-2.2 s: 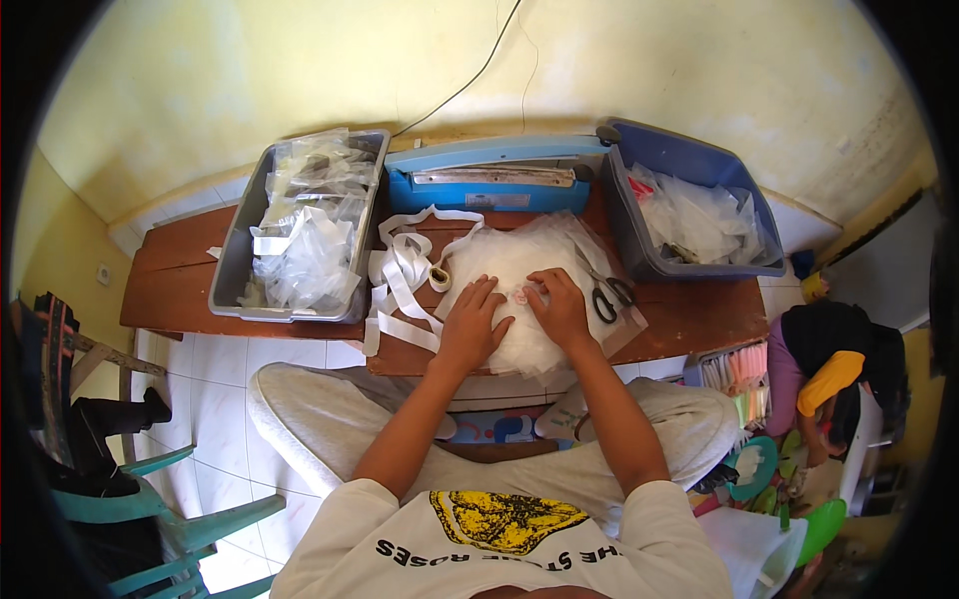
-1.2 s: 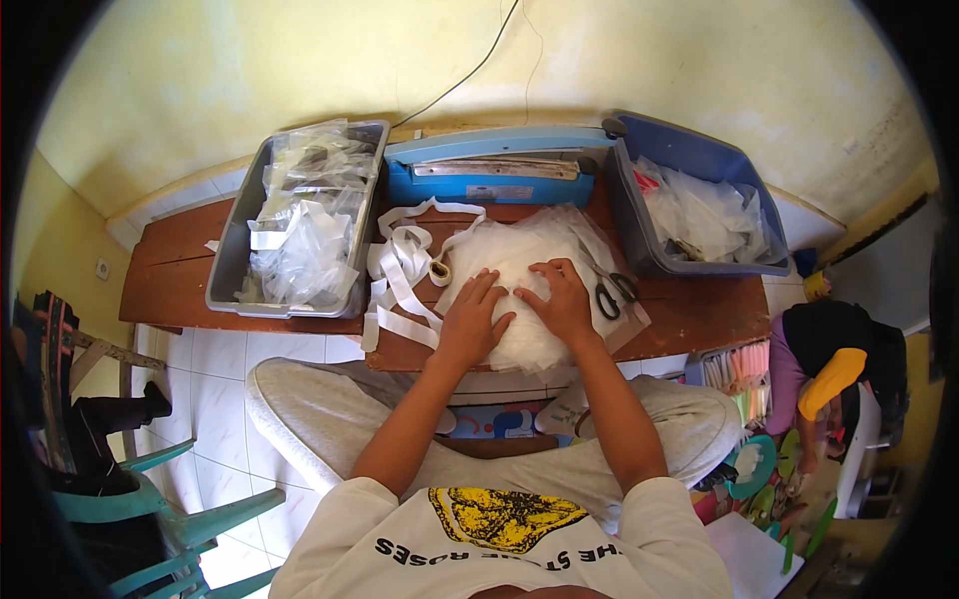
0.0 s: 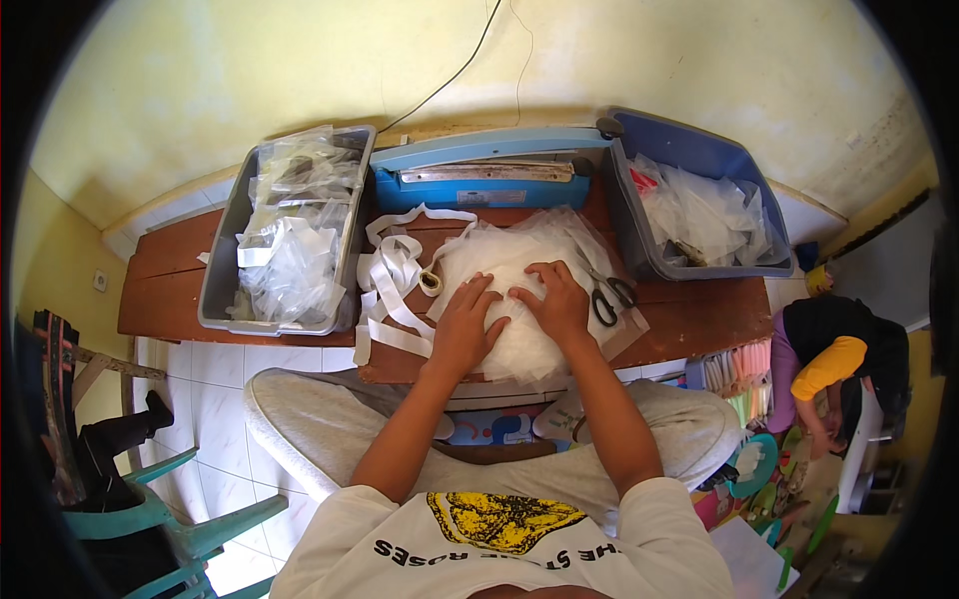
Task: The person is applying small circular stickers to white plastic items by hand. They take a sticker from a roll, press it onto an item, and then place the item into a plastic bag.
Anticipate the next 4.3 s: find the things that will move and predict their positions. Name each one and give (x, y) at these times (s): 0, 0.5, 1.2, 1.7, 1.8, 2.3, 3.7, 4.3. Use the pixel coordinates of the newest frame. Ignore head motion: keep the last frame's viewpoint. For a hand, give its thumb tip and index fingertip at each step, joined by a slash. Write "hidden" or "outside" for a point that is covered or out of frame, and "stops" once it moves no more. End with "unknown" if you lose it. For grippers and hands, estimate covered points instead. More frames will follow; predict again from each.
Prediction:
clear plastic bag: hidden hidden hidden (720, 194) (715, 199) (708, 207) (748, 181) (738, 193)
right hand: (515, 289)/(530, 273) (524, 283)/(531, 270) (672, 211)/(692, 193) (676, 217)/(697, 202) (676, 231)/(692, 215) (691, 237)/(688, 239) (697, 167)/(702, 163) (634, 163)/(639, 142)

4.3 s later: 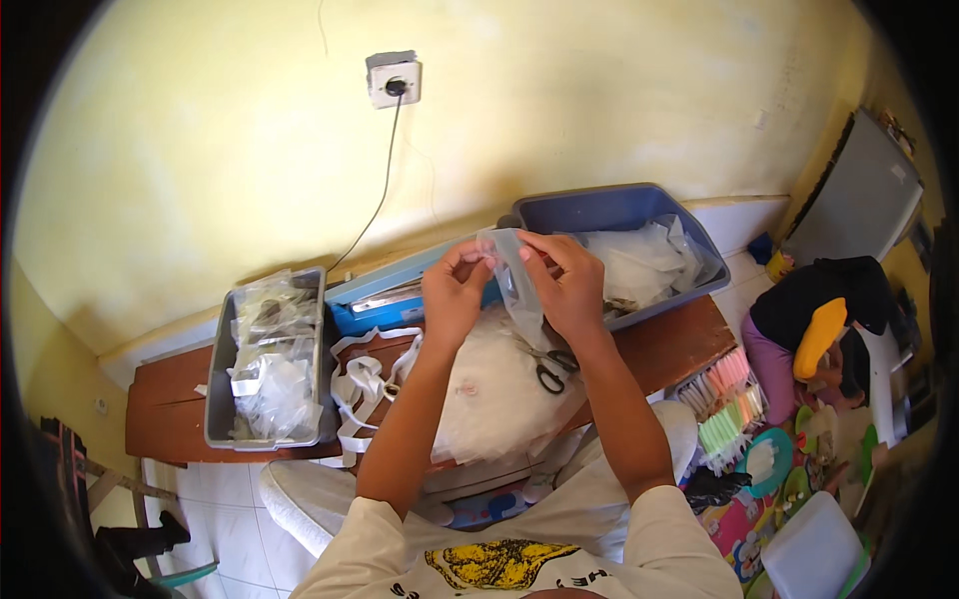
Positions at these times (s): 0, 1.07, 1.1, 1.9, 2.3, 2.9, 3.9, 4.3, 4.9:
sticker roll with white backing strip: (391, 391) (391, 391) (391, 391) (391, 391) (391, 391) (391, 391) (396, 356) (403, 361) (414, 364)
clear plastic bag: (514, 285) (464, 368) (464, 371) (467, 385) (447, 401) stops
round green sticker: hidden hidden hidden hidden hidden hidden (397, 355) (403, 361) (416, 366)
left hand: (488, 260)/(487, 243) (421, 373)/(419, 362) (423, 373)/(420, 362) (465, 390)/(462, 362) (474, 390)/(455, 363) (452, 386)/(441, 364) (395, 369)/(382, 343) (406, 376)/(390, 349) (415, 378)/(399, 343)
right hand: (521, 256)/(522, 236) (490, 348)/(485, 321) (490, 348)/(484, 320) (473, 386)/(473, 353) (483, 391)/(488, 353) (465, 386)/(464, 359) (412, 360)/(409, 342) (409, 354)/(409, 342) (413, 338)/(413, 332)

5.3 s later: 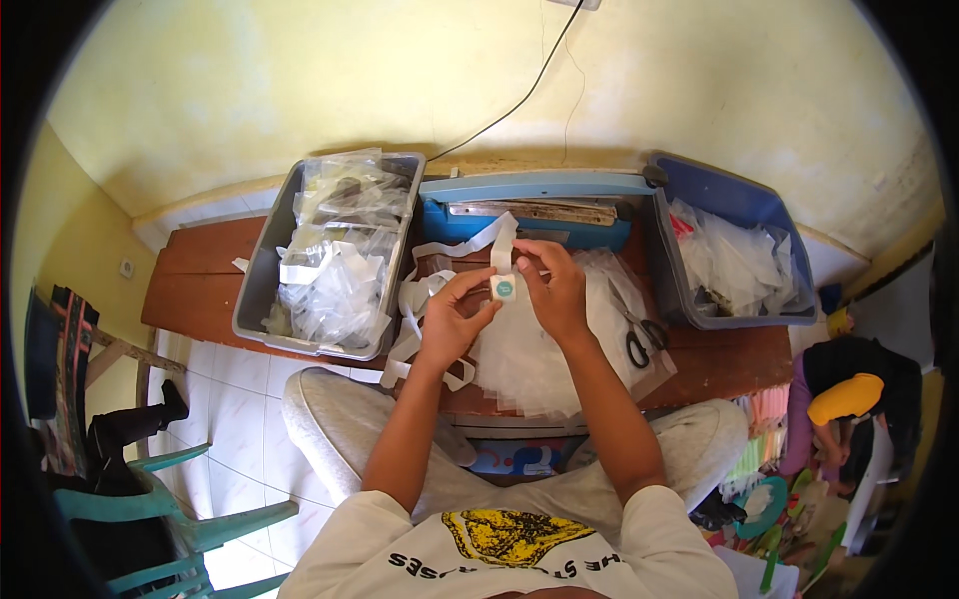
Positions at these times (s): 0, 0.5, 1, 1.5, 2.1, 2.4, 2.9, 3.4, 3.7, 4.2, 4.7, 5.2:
left hand: (499, 307)/(496, 269) (492, 298)/(486, 265) (494, 304)/(490, 273) (498, 308)/(495, 277) (500, 309)/(494, 280) (500, 311)/(495, 282) (498, 311)/(494, 281) (497, 312)/(494, 283) stops
right hand: (518, 262)/(517, 251) (505, 294)/(503, 277) (503, 298)/(504, 285) (508, 300)/(510, 290) (507, 302)/(509, 292) (510, 302)/(512, 294) (505, 305)/(509, 293) (509, 302)/(511, 294) stops

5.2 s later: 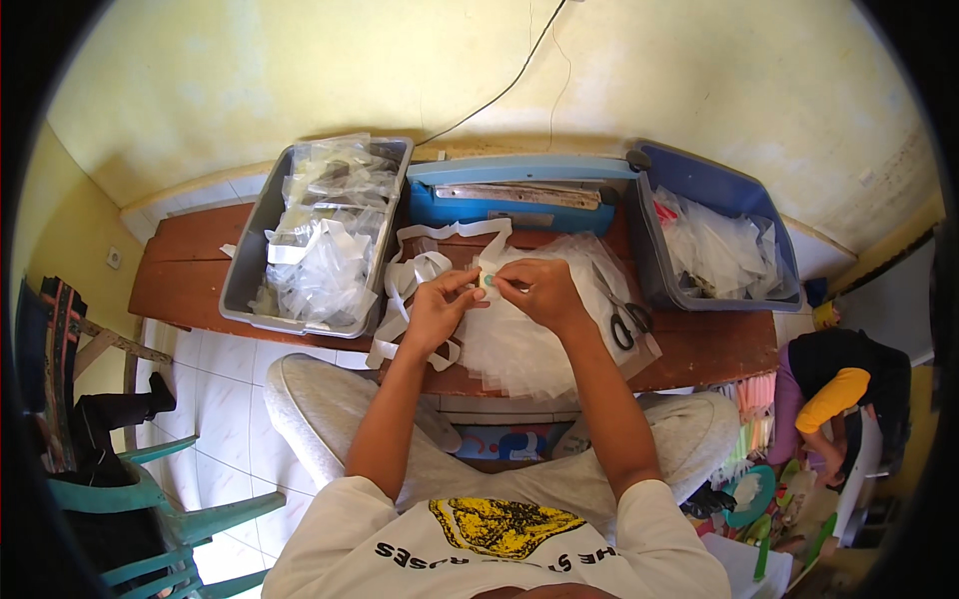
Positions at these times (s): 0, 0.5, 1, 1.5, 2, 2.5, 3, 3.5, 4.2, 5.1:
sticker roll with white backing strip: (487, 279) (487, 275) (487, 277) (469, 281) (458, 280) (457, 292) stops
round green sticker: (490, 280) (489, 276) (491, 280) (505, 272) (534, 297) (540, 315) stops
left hand: (482, 289)/(483, 270) (481, 289)/(481, 268) (483, 296)/(483, 273) (473, 296)/(469, 272) (484, 301)/(480, 274) (518, 337)/(523, 311) (517, 335)/(522, 313) (519, 333)/(521, 305) stops
right hand: (497, 284)/(499, 278) (496, 288)/(497, 280) (497, 287)/(504, 281) (510, 278)/(515, 272) (539, 301)/(544, 299) (543, 321)/(548, 318) (545, 325)/(547, 320) (540, 312)/(548, 304) (535, 328)/(545, 302) (538, 309)/(548, 302)

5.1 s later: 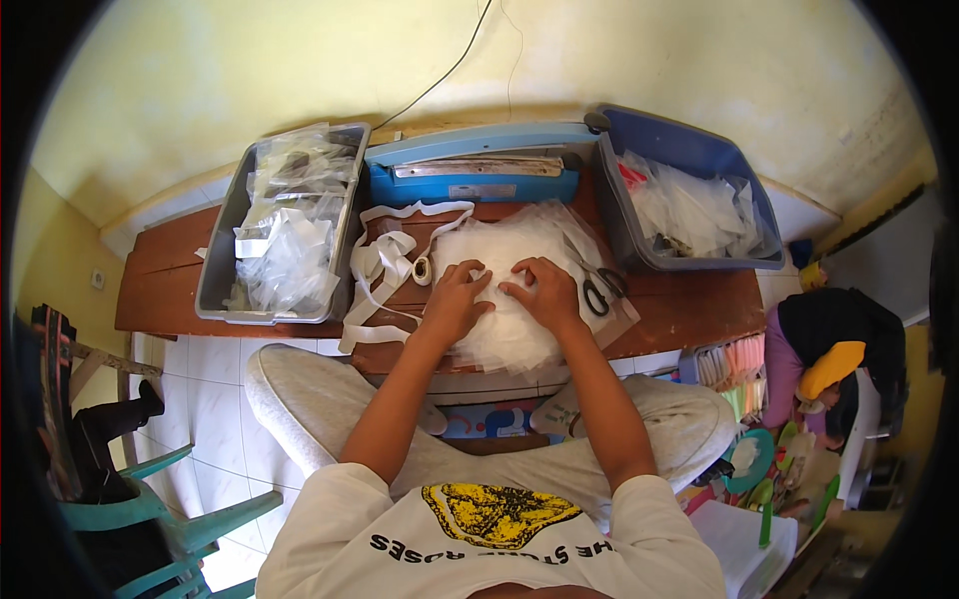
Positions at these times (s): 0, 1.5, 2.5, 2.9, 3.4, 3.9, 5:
left hand: (491, 310)/(492, 274) (491, 311)/(492, 276) (490, 310)/(491, 275) (494, 302)/(500, 274) (635, 226)/(644, 202) (659, 198)/(668, 190) (666, 187)/(681, 177)
right hand: (509, 281)/(519, 274) (505, 294)/(516, 273) (506, 305)/(515, 274) (518, 287)/(526, 262) (659, 210)/(682, 189) (670, 226)/(684, 198) (689, 191)/(689, 188)

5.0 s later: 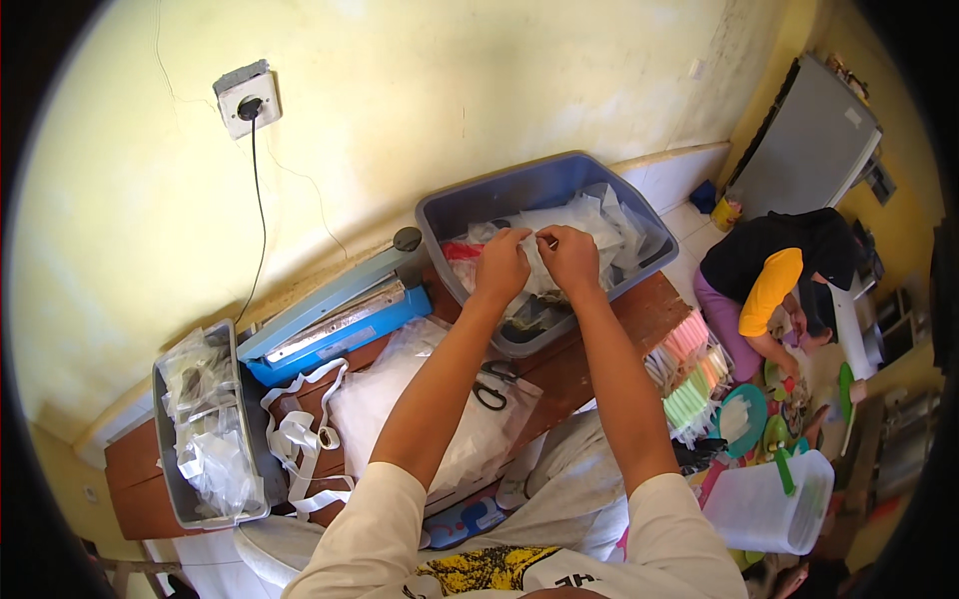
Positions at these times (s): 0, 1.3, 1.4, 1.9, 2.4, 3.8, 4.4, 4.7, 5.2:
clear plastic bag: (535, 259) (396, 361) (400, 386) (402, 403) (400, 409) (401, 417) stops
left hand: (516, 249)/(526, 230) (373, 390)/(372, 382) (371, 411)/(369, 405) (370, 419)/(367, 411) (395, 429)/(378, 416) (408, 445)/(386, 416) (407, 430)/(391, 403) (397, 431)/(383, 407) (339, 423)/(320, 405)
right hand: (541, 240)/(541, 236) (451, 392)/(439, 385) (447, 408)/(438, 405) (436, 433)/(428, 429) (423, 430)/(415, 421) (434, 440)/(424, 403) (429, 425)/(421, 387) (419, 423)/(413, 389) (355, 418)/(351, 392)

